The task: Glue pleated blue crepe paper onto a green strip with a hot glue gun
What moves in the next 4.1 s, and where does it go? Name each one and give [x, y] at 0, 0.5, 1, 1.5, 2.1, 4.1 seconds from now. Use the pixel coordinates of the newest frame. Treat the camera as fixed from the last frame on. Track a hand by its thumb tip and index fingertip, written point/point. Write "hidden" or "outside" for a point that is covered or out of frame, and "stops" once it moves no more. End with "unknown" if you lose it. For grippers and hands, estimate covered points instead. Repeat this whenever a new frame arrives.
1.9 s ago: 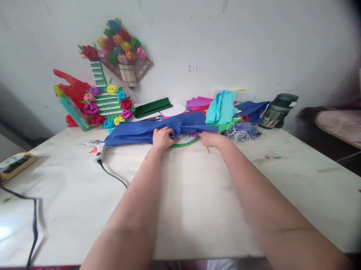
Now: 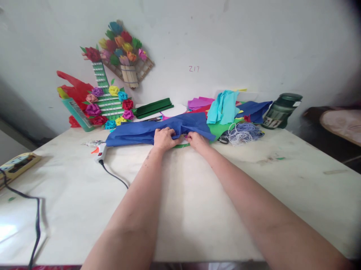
white hot glue gun: [100, 149] [100, 149] [100, 149] [100, 149] [100, 149] [79, 127]
left hand: [180, 138]/[175, 137] [180, 138]/[174, 137] [178, 138]/[174, 137] [179, 139]/[174, 138] [178, 140]/[175, 135] [90, 133]/[94, 137]
right hand: [186, 138]/[187, 138] [184, 142]/[187, 138] [183, 146]/[182, 147] [187, 138]/[185, 139] [184, 139]/[184, 142] [142, 144]/[140, 141]

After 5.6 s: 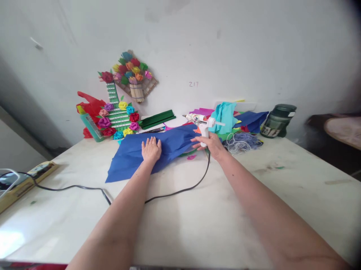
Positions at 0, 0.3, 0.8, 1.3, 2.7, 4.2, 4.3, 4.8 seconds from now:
white hot glue gun: [202, 124] [199, 128] [201, 127] [202, 125] [204, 121] [210, 128] [210, 130] [209, 132]
left hand: [160, 141]/[155, 138] [160, 142]/[155, 139] [180, 146]/[175, 131] [190, 149]/[192, 142] [188, 153]/[187, 153] [192, 147]/[190, 149] [192, 149]/[190, 150] [190, 154]/[195, 146]
right hand: [196, 137]/[194, 131] [193, 141]/[190, 134] [193, 139]/[191, 133] [195, 138]/[192, 132] [196, 133]/[193, 127] [203, 139]/[200, 134] [204, 142]/[201, 137] [202, 144]/[200, 139]

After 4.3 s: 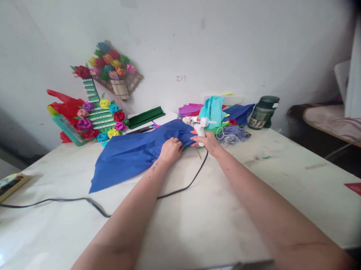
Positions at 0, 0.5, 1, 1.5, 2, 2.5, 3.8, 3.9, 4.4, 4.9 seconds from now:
white hot glue gun: [199, 126] [198, 129] [199, 127] [201, 127] [201, 130] [199, 125] [190, 132] [190, 132] [193, 132] [198, 129]
left hand: [182, 147]/[181, 148] [180, 152]/[185, 143] stops
right hand: [193, 138]/[191, 133] [192, 141]/[189, 136] [193, 138]/[191, 133] [196, 137]/[194, 136] [196, 140]/[197, 140] [194, 134]/[194, 136] [186, 140]/[186, 141] [187, 139]/[186, 140] [189, 138]/[187, 139] [192, 137]/[191, 136]

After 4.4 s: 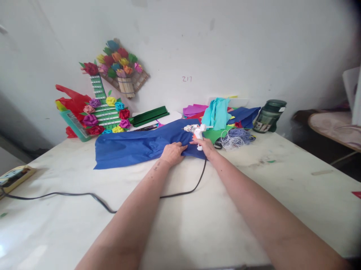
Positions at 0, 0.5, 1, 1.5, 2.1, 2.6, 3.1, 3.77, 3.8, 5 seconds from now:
white hot glue gun: [197, 132] [203, 130] [205, 128] [201, 130] [198, 130] [214, 124] [209, 135] stops
left hand: [184, 154]/[188, 147] [183, 153]/[187, 149] [188, 151]/[187, 145] [183, 154]/[190, 147] [182, 153]/[189, 148] [186, 141]/[182, 148] [183, 135]/[178, 144] [180, 134]/[179, 139] stops
right hand: [193, 138]/[191, 139] [197, 137]/[195, 137] [199, 135]/[197, 134] [196, 136]/[195, 138] [194, 138]/[194, 140] [209, 141]/[199, 132] [211, 147]/[207, 147] [207, 143]/[214, 148] [207, 143]/[214, 148] [204, 140]/[213, 146]

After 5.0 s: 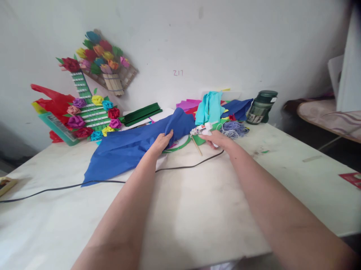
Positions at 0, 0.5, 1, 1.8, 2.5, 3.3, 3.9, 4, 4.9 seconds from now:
white hot glue gun: [205, 131] [204, 133] [205, 131] [202, 134] [204, 132] [199, 135] stops
right hand: [198, 136]/[208, 141] [198, 138]/[209, 141] [200, 137]/[206, 139] [196, 140]/[207, 144] [198, 139]/[208, 141] [193, 143]/[203, 143] stops

